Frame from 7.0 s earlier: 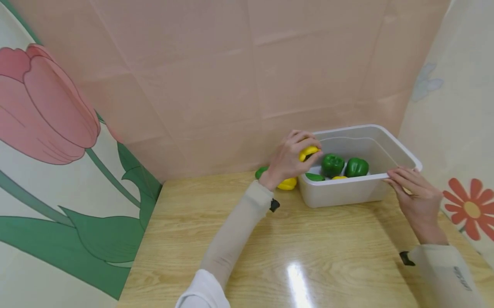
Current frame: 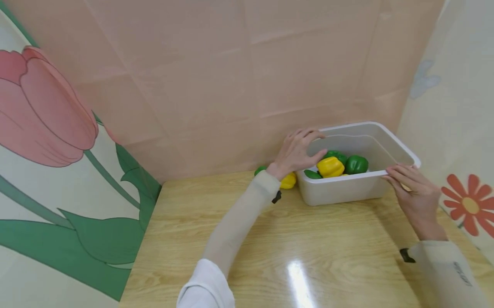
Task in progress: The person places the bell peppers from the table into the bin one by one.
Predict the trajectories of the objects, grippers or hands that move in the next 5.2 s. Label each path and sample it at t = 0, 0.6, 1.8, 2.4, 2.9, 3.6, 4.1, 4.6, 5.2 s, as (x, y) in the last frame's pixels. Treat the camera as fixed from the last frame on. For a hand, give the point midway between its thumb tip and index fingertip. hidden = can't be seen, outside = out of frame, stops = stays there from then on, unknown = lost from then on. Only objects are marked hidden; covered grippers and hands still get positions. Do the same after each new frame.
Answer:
green bell pepper: (259, 171) (259, 171) (259, 171) (259, 171) (259, 171) (269, 176) stops

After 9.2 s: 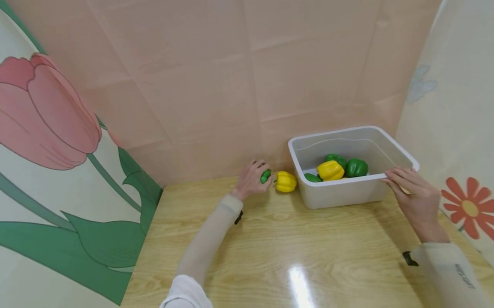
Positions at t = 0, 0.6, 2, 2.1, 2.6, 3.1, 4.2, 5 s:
green bell pepper: (265, 176) (266, 173) (267, 164) (267, 163) (269, 159) (272, 153) (279, 144) (289, 139)
left hand: (280, 174) (282, 171) (283, 161) (283, 160) (285, 156) (289, 151) (297, 142) (306, 137)

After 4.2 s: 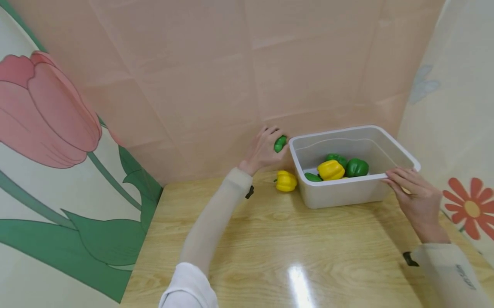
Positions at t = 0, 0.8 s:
green bell pepper: (279, 144) (289, 138)
left hand: (297, 142) (306, 136)

